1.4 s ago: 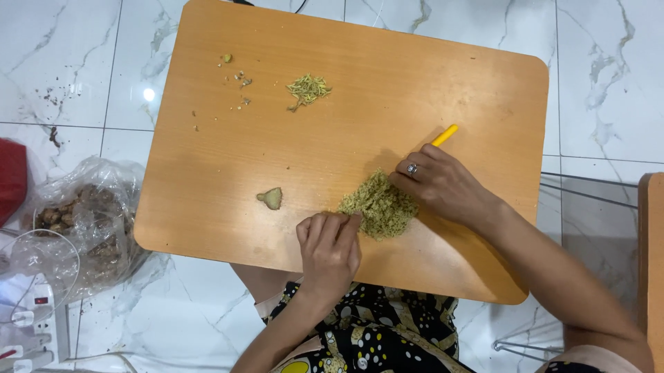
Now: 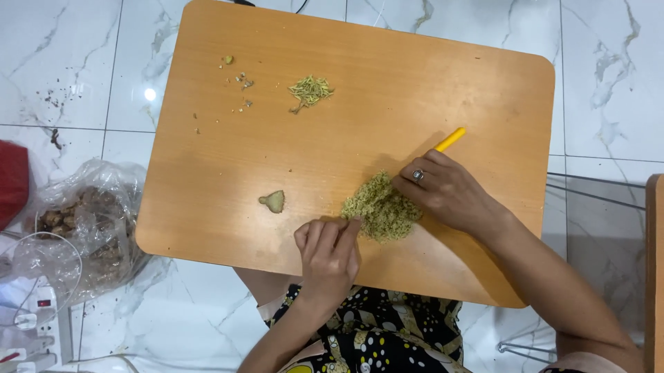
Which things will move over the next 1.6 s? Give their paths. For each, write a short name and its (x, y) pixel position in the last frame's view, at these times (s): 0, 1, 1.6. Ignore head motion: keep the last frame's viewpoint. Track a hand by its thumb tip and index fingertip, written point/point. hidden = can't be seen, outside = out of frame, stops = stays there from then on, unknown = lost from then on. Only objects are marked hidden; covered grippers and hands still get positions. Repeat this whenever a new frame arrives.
knife with yellow handle: (413, 172) (405, 161) (397, 164)
left hand: (354, 230)/(358, 216) (340, 212)/(353, 211) (338, 213)/(350, 211)
right hand: (404, 189)/(396, 181) (393, 167)/(396, 172) (385, 168)/(389, 175)

